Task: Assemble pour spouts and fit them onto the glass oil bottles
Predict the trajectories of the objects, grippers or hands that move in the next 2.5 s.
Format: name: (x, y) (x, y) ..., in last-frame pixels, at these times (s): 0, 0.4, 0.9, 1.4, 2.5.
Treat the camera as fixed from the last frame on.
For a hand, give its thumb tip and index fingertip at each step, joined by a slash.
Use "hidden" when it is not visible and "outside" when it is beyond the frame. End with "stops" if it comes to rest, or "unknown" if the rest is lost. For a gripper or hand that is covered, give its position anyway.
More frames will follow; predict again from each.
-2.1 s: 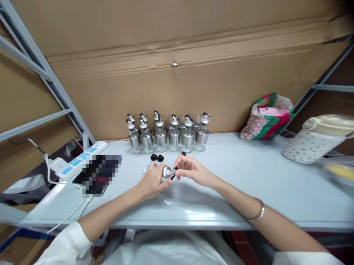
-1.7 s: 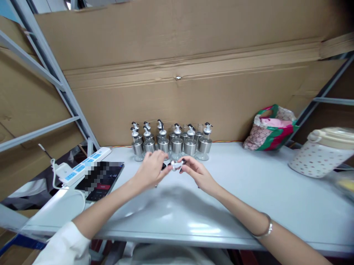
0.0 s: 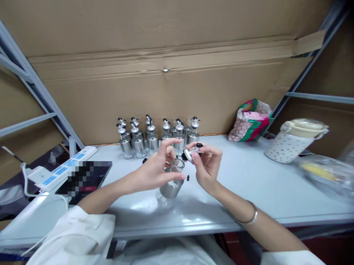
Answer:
silver pour spout with black lever: (190, 153) (185, 159) (181, 163) (179, 164) (167, 125)
glass oil bottle with steel sleeve: (171, 185) (175, 192) (176, 189) (175, 189) (167, 148)
left hand: (185, 176)/(181, 143) (186, 188)/(182, 154) (185, 180)/(176, 162) (186, 182)/(177, 167) (171, 132)/(164, 129)
right hand: (194, 154)/(197, 150) (186, 169)/(183, 160) (184, 173)/(176, 168) (186, 177)/(182, 169) (193, 153)/(185, 150)

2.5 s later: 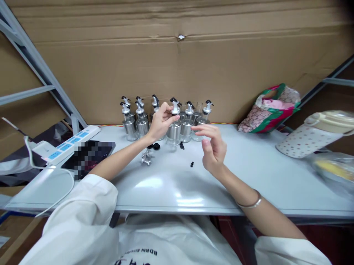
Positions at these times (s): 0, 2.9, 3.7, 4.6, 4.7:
silver pour spout with black lever: (175, 107) (170, 101) stops
glass oil bottle with steel sleeve: (174, 132) (168, 117) stops
silver pour spout body: (148, 161) (160, 162) (171, 155) stops
left hand: (180, 116)/(172, 112) outside/(195, 255) (172, 162)/(172, 154) (177, 172)/(176, 162) (178, 172)/(177, 161)
right hand: (204, 139)/(195, 136) (166, 168)/(163, 171) (175, 155)/(172, 155) stops

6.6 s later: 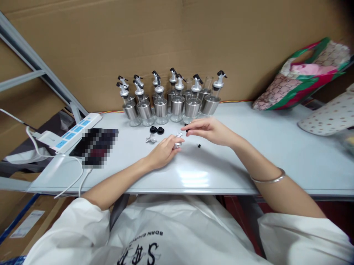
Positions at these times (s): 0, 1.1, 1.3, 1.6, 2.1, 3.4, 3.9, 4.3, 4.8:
small black spout tip: (187, 132) (181, 138) (179, 136) (180, 135) (180, 134) (179, 135) (180, 134) (182, 136) hidden
left hand: (180, 148)/(184, 142) (178, 153)/(175, 148) (176, 149)/(169, 142) (181, 148)/(172, 139) (182, 147)/(172, 139) (182, 148)/(173, 139) (181, 147)/(174, 141) (182, 149)/(175, 146) (182, 150)/(178, 142)
right hand: (187, 133)/(181, 131) (181, 139)/(178, 139) (180, 138)/(179, 136) (180, 136)/(182, 135) (182, 135)/(180, 136) (179, 138)/(179, 135) (180, 136)/(180, 135) (182, 139)/(174, 138) (182, 138)/(178, 138)

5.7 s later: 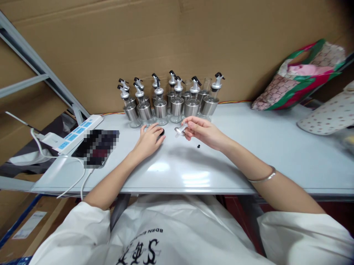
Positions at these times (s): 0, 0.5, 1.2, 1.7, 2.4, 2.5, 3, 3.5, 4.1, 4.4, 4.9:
silver pour spout body: (180, 130) (180, 130) (181, 126) (180, 129) (177, 132) (177, 132) (176, 132) (177, 138) (177, 139) (175, 135) (178, 134)
round black stopper: (161, 132) (162, 135) (170, 132) (171, 132) (170, 133) (169, 133) (169, 132) (171, 138) (171, 139) (170, 135) (175, 136)
left hand: (163, 136)/(165, 132) (159, 138)/(165, 131) (167, 132)/(162, 123) (169, 133)/(164, 125) (167, 132)/(164, 127) (167, 132)/(164, 127) (168, 136)/(167, 129) (172, 140)/(166, 137) (173, 140)/(165, 137) (171, 136)/(164, 135) (173, 138)/(169, 135)
right hand: (187, 122)/(184, 125) (187, 123)/(184, 125) (188, 122)/(184, 122) (185, 125)/(182, 125) (183, 129)/(182, 128) (184, 131)/(182, 129) (180, 134)/(183, 132) (179, 140)/(186, 136) (178, 141)/(185, 137) (175, 136)/(180, 136) (179, 136)/(175, 134)

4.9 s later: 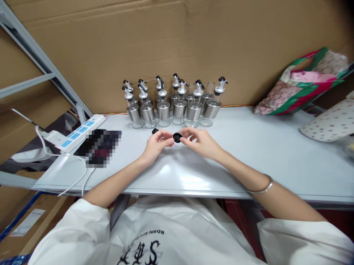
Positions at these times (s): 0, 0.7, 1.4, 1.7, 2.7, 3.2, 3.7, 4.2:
silver pour spout body: (180, 136) (178, 136) (177, 141) (176, 142) (177, 146) (176, 141) (176, 138) (174, 137)
round black stopper: (177, 138) (177, 138) (175, 142) (175, 144) (176, 149) (176, 145) stops
left hand: (175, 140)/(171, 136) (178, 141)/(176, 135) (178, 147)/(172, 142) (175, 149)/(172, 144) (175, 155)/(172, 149) (174, 150)/(176, 141) (176, 148)/(177, 138) (176, 147)/(177, 136)
right hand: (181, 138)/(177, 136) (181, 141)/(175, 137) (180, 145)/(174, 142) (179, 147)/(176, 144) (181, 154)/(182, 150) (180, 150)/(179, 144) (180, 147)/(179, 144) (178, 147)/(176, 140)

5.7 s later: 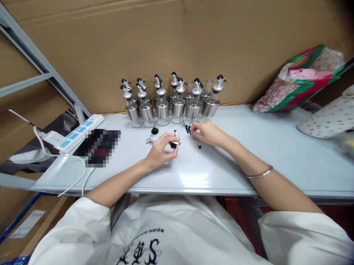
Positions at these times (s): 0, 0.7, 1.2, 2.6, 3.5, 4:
black spout lever: (189, 130) (195, 131) (187, 131) (183, 135) stops
left hand: (175, 147)/(180, 141) (176, 151)/(177, 130) stops
right hand: (193, 133)/(192, 134) (198, 134)/(199, 136) (193, 135)/(195, 138) (187, 141)/(190, 142) (185, 142)/(187, 144) (186, 144)/(188, 146)

